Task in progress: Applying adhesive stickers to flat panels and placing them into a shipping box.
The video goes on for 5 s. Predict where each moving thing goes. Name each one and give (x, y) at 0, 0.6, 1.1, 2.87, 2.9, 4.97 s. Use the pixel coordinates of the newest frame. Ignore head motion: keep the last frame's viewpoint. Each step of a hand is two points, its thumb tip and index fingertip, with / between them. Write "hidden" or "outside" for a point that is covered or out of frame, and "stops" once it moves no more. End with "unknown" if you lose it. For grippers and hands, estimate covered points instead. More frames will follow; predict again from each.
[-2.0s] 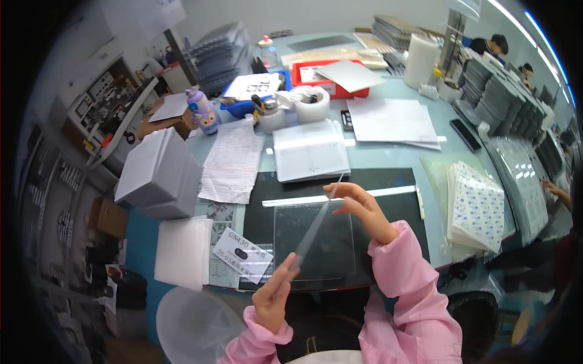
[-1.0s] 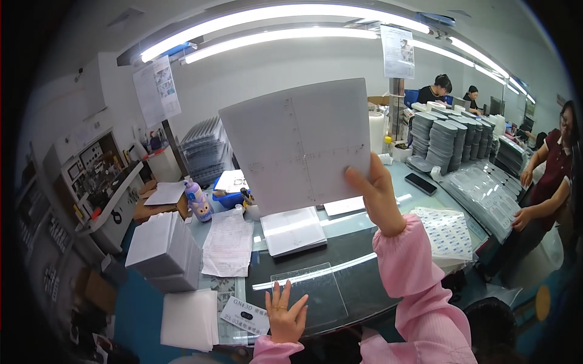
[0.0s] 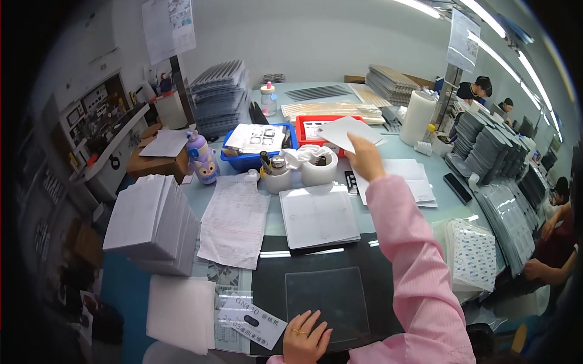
gray square panel: (136, 214) (136, 214) (134, 213) (289, 291) (302, 295) (337, 308)
left hand: (329, 329)/(325, 324) (319, 332)/(319, 326) (146, 235)/(144, 232) (311, 334)/(323, 322) (324, 336)/(337, 325) (310, 338)/(313, 327)
right hand: (346, 153)/(346, 138) (371, 239)/(366, 240) (363, 253)/(361, 253) (381, 247)/(350, 261) (380, 246)/(348, 260) (369, 246)/(354, 262)

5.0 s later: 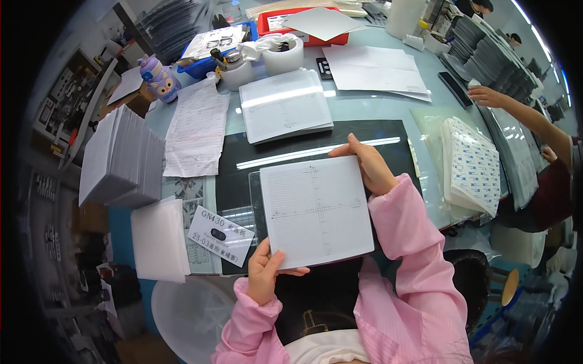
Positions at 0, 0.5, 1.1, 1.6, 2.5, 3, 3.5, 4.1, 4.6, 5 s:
gray square panel: (316, 212) (331, 196) (330, 194) (320, 215) (261, 209) (259, 226) (339, 117) (323, 165) (402, 209) (363, 210)
clear protective film: hidden hidden hidden hidden hidden (271, 239) (133, 321) (221, 320) hidden hidden
left hand: (282, 250)/(288, 236) (273, 250)/(290, 246) (281, 252)/(288, 253) (308, 254)/(313, 227) (315, 256)/(315, 258) (287, 264)/(290, 272) (153, 355)/(144, 343) (197, 305)/(203, 308) (373, 253)/(383, 246) (335, 243)/(328, 224)
right hand: (350, 135)/(333, 155) (346, 143)/(349, 154) (346, 142)/(348, 152) (335, 154)/(333, 165) (311, 262)/(290, 215) (260, 145)/(287, 146) (385, 71)/(391, 95) (375, 115)/(370, 144) (416, 118)/(398, 146) (402, 113)/(389, 145)

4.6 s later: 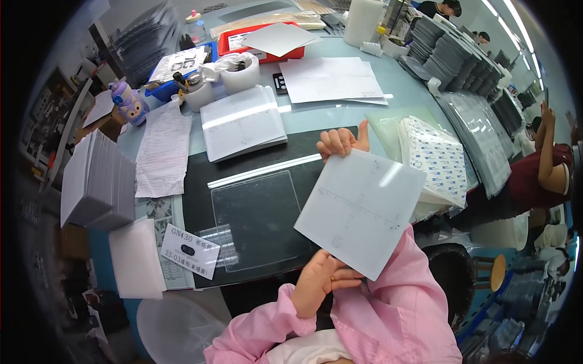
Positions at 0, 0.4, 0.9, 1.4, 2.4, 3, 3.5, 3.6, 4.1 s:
gray square panel: (362, 211) (323, 216) (295, 215) (287, 209) (265, 223) stops
left hand: (332, 256)/(344, 249) (294, 250)/(287, 232) (260, 243)/(257, 227) (254, 244)/(255, 231) (300, 287)/(295, 269) (300, 286)/(294, 261) (298, 287)/(292, 263) (296, 283)/(291, 262) (296, 272)/(293, 254)
right hand: (368, 121)/(350, 151) (352, 118)/(339, 151) (311, 131)/(292, 153) (303, 137)/(287, 153) (254, 188)/(265, 177) (252, 191)/(261, 177) (300, 272)/(287, 241) (328, 267)/(316, 246) (462, 158)/(468, 166)

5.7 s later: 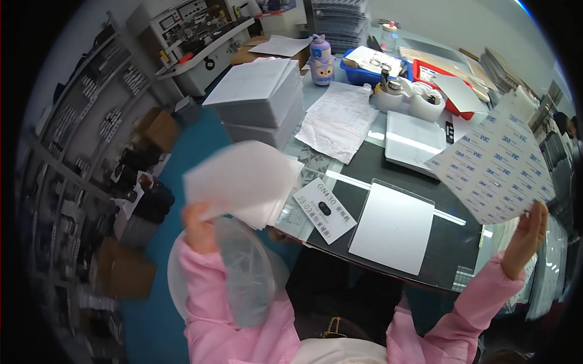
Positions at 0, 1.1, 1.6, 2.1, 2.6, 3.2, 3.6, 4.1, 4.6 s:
3M adhesive sheet: (495, 168) (436, 203) (400, 221) (401, 226) stops
translucent white release liner: (241, 178) (253, 187) stops
left hand: (205, 207)/(204, 202) (319, 227)/(306, 181) (359, 245)/(350, 218) (339, 260)/(345, 253) (338, 261)/(345, 255) stops
right hand: (537, 210)/(535, 202) (488, 219)/(494, 217) (437, 227)/(449, 208) (431, 234)/(441, 215) stops

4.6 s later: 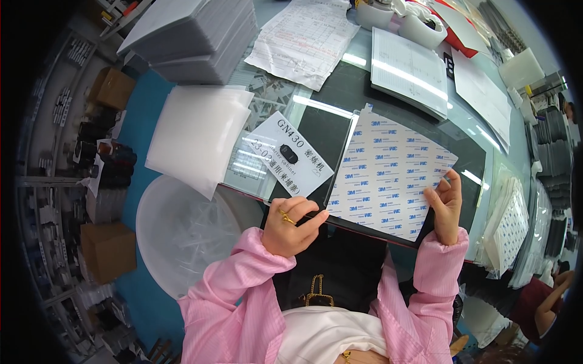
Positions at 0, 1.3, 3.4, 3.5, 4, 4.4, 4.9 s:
3M adhesive sheet: (389, 176) (387, 177) (374, 177) (374, 177) (374, 175) (390, 176) (389, 177)
white GN430 scraper card: (289, 155) (289, 155) (289, 155) (289, 155) (289, 155) (289, 155) (288, 220)
left hand: (309, 222)/(325, 213) (305, 221)/(325, 216) (359, 246)/(384, 234) (359, 247)/(384, 235) (374, 248)/(398, 233) (371, 236)/(383, 209) (283, 226)/(294, 217)
right hand: (426, 190)/(439, 167) (420, 194)/(437, 166) (411, 197)/(434, 170) (411, 197)/(433, 170) (412, 196)/(433, 170) (431, 187)/(440, 172) (434, 185)/(438, 171)

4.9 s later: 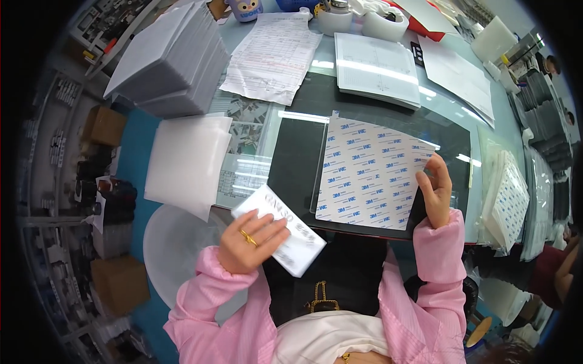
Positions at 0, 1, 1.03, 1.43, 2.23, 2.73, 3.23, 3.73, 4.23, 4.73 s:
white GN430 scraper card: (279, 230) (340, 211) (341, 210) (377, 175) (382, 186) (348, 181) (362, 164) (259, 160) stops
left hand: (275, 237)/(283, 227) (343, 221)/(355, 211) (341, 221)/(354, 211) (374, 182)/(385, 179) (380, 189)/(379, 192) (346, 185)/(345, 188) (360, 168)/(358, 170) (258, 170)/(261, 161) (363, 248)/(380, 210) (310, 180)/(304, 151)
right hand: (418, 175)/(420, 160) (418, 170)/(418, 160) (418, 170)/(418, 160) (420, 166)/(422, 151) (449, 158)/(457, 145) (451, 159)/(456, 148) (451, 159)/(455, 149) (447, 156)/(447, 149) (412, 139)/(414, 142) (407, 148)/(390, 142)

